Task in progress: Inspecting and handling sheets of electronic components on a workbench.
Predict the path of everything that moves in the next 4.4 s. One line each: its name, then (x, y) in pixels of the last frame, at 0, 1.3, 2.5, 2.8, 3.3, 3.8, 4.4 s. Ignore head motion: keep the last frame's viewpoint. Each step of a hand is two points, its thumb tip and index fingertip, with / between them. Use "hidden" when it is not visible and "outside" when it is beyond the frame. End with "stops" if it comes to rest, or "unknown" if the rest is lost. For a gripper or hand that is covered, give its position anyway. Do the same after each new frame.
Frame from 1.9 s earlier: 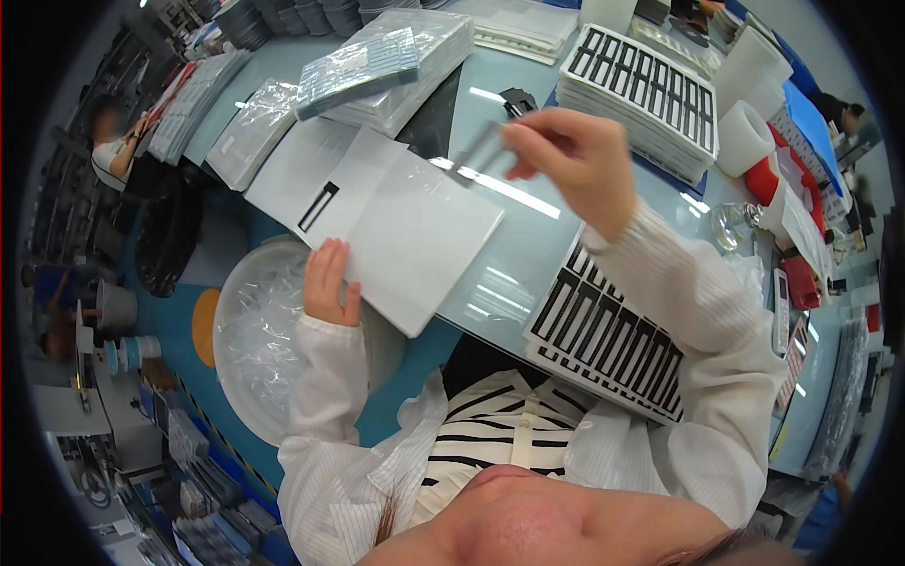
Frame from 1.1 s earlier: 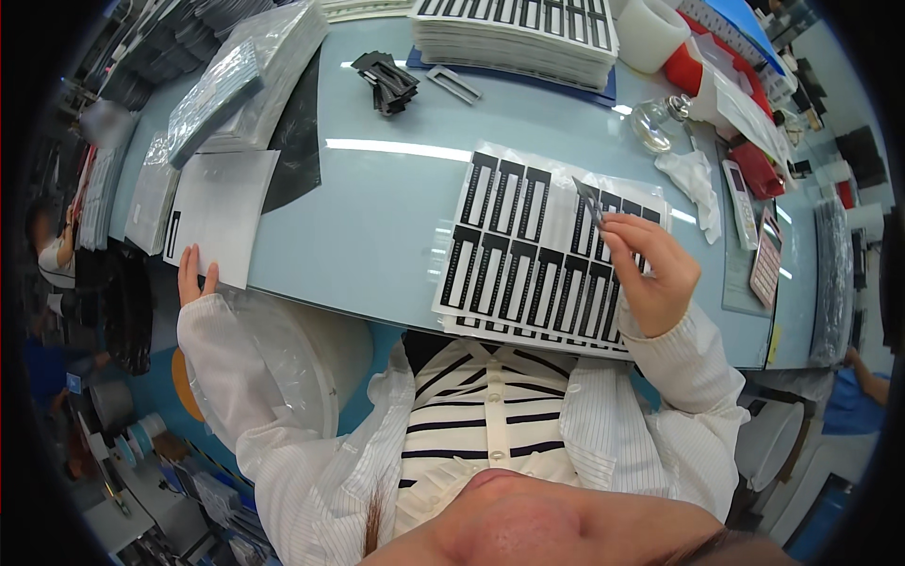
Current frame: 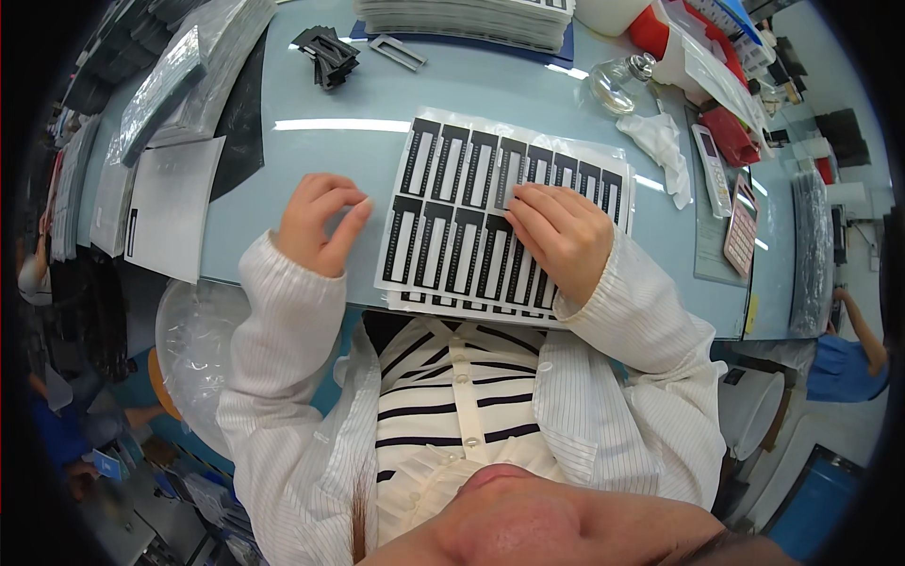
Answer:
black rectangular frame sticker: (509, 175) (543, 171) outside outside hidden hidden hidden
white sheet of black frame stickers: (503, 219) (550, 214) outside outside outside stops
left hand: (361, 209)/(360, 203) (427, 211)/(406, 213) (437, 167)/(432, 120) (437, 167)/(435, 124) (439, 170)/(441, 132) (439, 167)/(438, 123) (430, 167)/(437, 105)
right hand: (523, 214)/(527, 204) (660, 221)/(655, 206) outside outside (477, 129)/(457, 105) (466, 133)/(452, 115) (460, 133)/(440, 93)

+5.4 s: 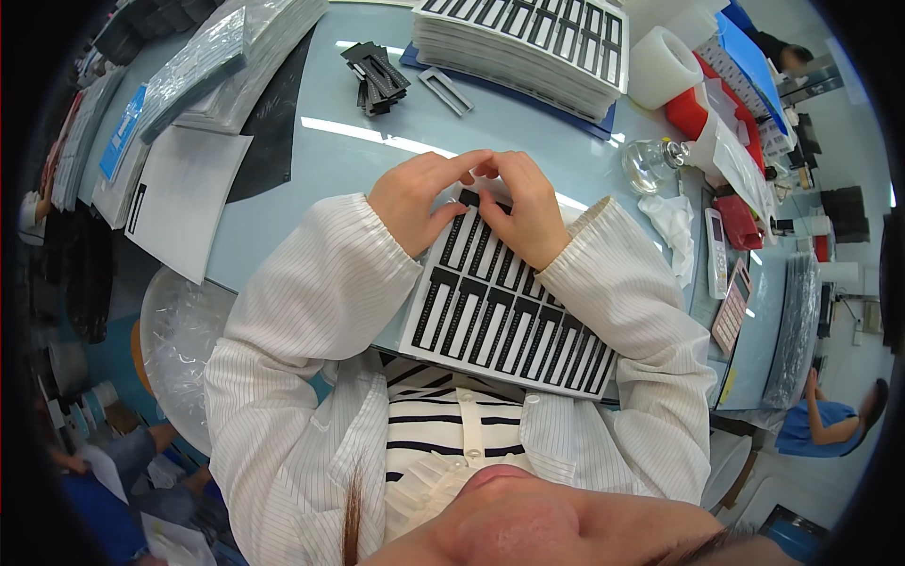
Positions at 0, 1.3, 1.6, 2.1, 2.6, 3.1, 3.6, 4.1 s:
clear plastic protective film: (518, 297) (503, 284) (503, 286) (508, 275) (519, 275) (511, 284) (505, 286) (503, 289)
left hand: (455, 207)/(488, 152) (476, 181)/(464, 188) (471, 183)/(455, 191) (467, 180)/(455, 186) (467, 182)/(454, 187) (456, 182)/(440, 187) (435, 272)/(471, 223) (432, 271)/(472, 226)
right hand: (490, 193)/(486, 169) (493, 207)/(491, 200) (491, 210)/(492, 208) (513, 255)/(514, 252) (540, 304)/(536, 301) (539, 330)/(537, 326) (531, 322)/(529, 313) (534, 322)/(532, 316)

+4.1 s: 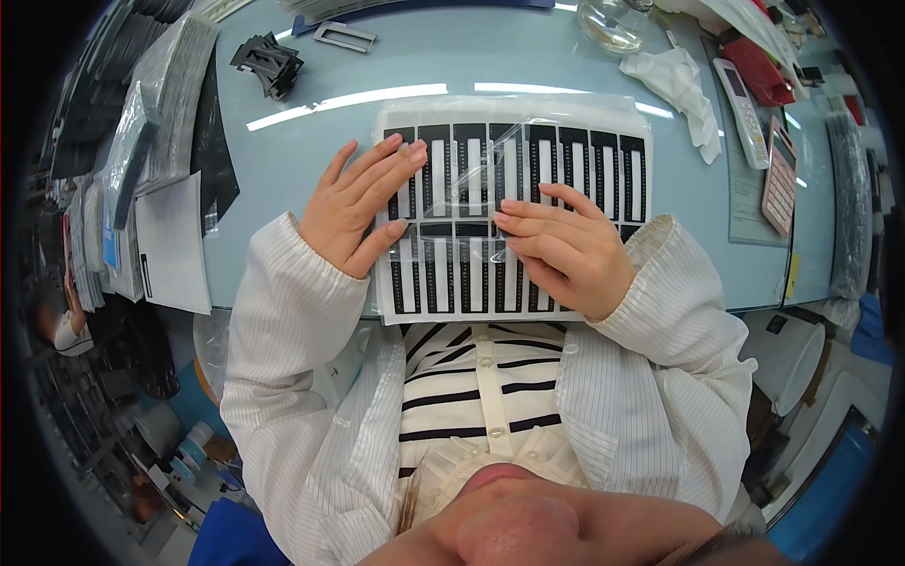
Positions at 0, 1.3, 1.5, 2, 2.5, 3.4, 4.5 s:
clear plastic protective film: (502, 212) (690, 315) (741, 336) (508, 272) (172, 361) (257, 362) hidden
left hand: (395, 223)/(418, 159) (402, 223)/(428, 160) (397, 221)/(425, 153) (447, 394)/(380, 218) (162, 404)/(153, 406) (173, 332)/(169, 329) (382, 176)/(368, 190)
right hand: (530, 245)/(523, 239) (783, 340)/(777, 350) (813, 380)/(814, 370) (444, 443)/(357, 420) (471, 227)/(353, 187) (655, 125)/(656, 108) (679, 157)/(681, 147)

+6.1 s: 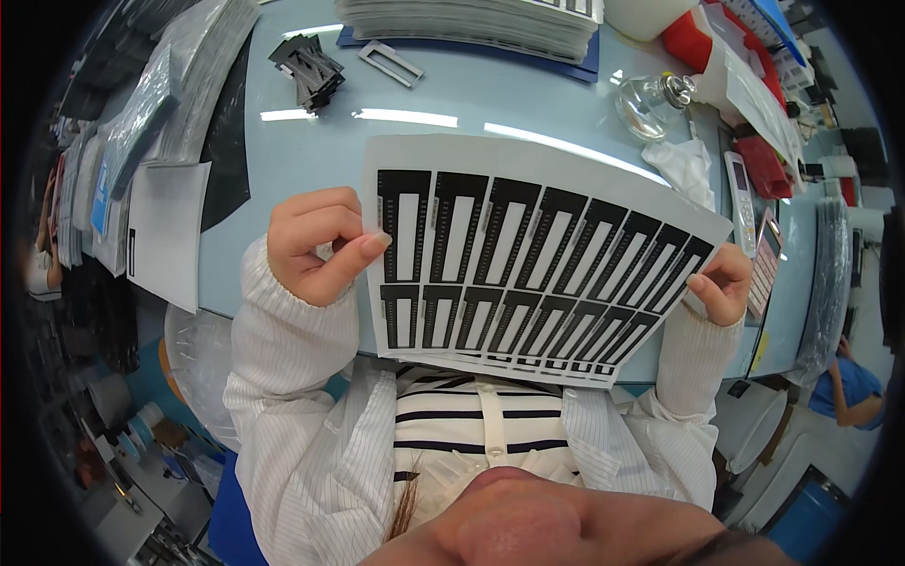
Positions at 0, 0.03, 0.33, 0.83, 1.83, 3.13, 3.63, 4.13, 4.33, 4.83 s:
white sheet of black frame stickers: (523, 276) (523, 276) (523, 278) (518, 279) (510, 282) (500, 282) (511, 280) (528, 279) (516, 280) (532, 280)

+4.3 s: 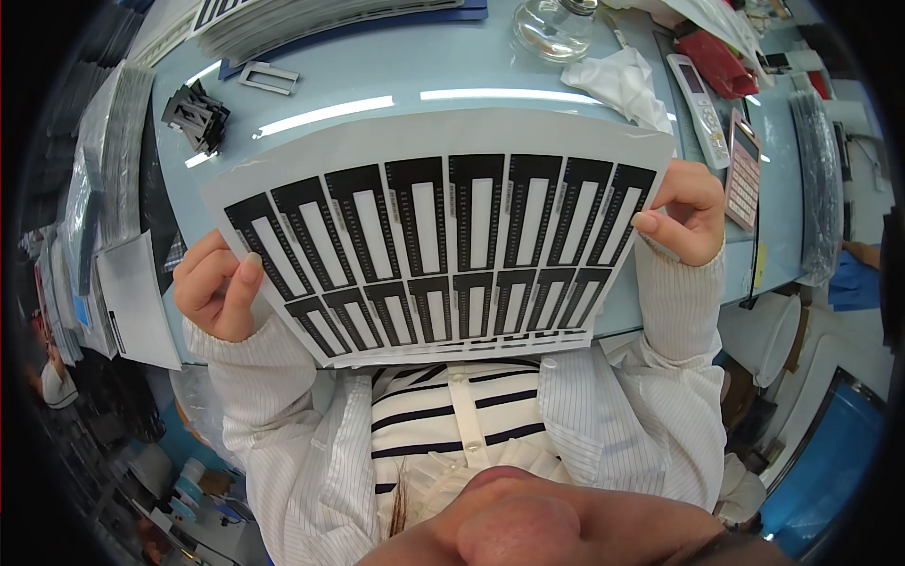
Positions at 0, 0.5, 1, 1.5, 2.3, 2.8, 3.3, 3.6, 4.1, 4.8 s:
white sheet of black frame stickers: (441, 258) (459, 254) (456, 253) (455, 250) (462, 249) (459, 249) (462, 248) (460, 242) (459, 244) (454, 250)
left hand: (256, 262)/(249, 273) (257, 252)/(250, 265) (255, 252)/(246, 266) (255, 253)/(247, 266) (248, 251)/(246, 262) (248, 251)/(245, 262) (249, 248)/(246, 263) (278, 230)/(263, 246) (314, 270)/(294, 270) (264, 281)/(250, 290)
right hand: (640, 224)/(643, 216) (648, 226)/(648, 218) (643, 226)/(644, 219) (643, 227)/(647, 222) (638, 228)/(649, 228) (637, 228)/(648, 226) (636, 222)/(646, 225) (611, 188)/(612, 194) (592, 227)/(598, 227) (619, 245)/(624, 253)

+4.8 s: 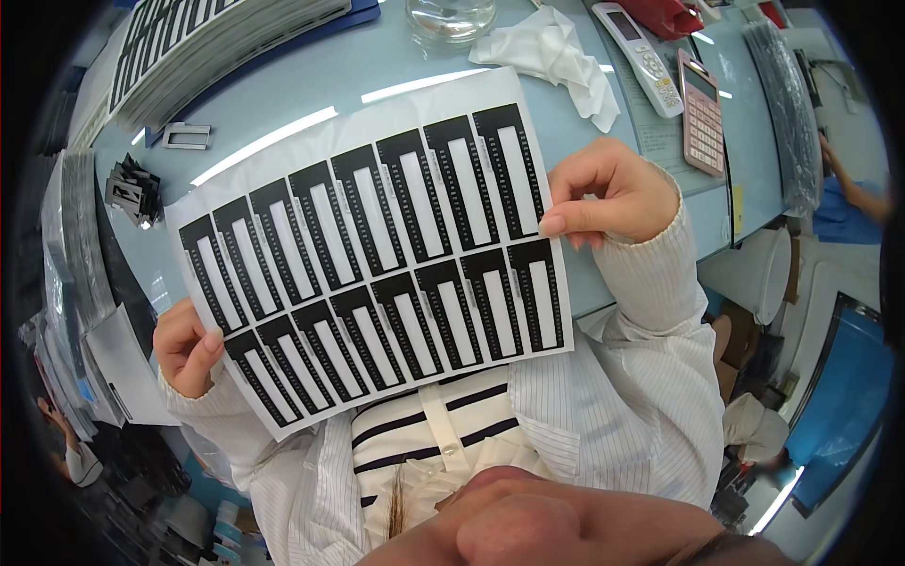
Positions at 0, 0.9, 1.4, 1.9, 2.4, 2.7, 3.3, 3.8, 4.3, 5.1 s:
white sheet of black frame stickers: (371, 276) (359, 271) (349, 275) (371, 251) (368, 253) (377, 242) (369, 245) (365, 262) (360, 282) (358, 287)
left hand: (215, 340)/(209, 350) (210, 325)/(204, 338) (209, 329)/(204, 341) (245, 307)/(236, 318) (245, 309)/(238, 321) (251, 306)/(243, 316) (246, 305)/(237, 318) (219, 319)/(216, 331) (207, 334)/(206, 344) (209, 335)/(206, 348)
right hand: (550, 229)/(562, 235) (555, 229)/(559, 236) (543, 232)/(548, 239) (504, 200)/(516, 165) (475, 205)/(503, 149) (490, 188)/(504, 155) (511, 171)/(512, 180) (534, 198)/(548, 216) (557, 215)/(572, 235) (557, 221)/(572, 241)

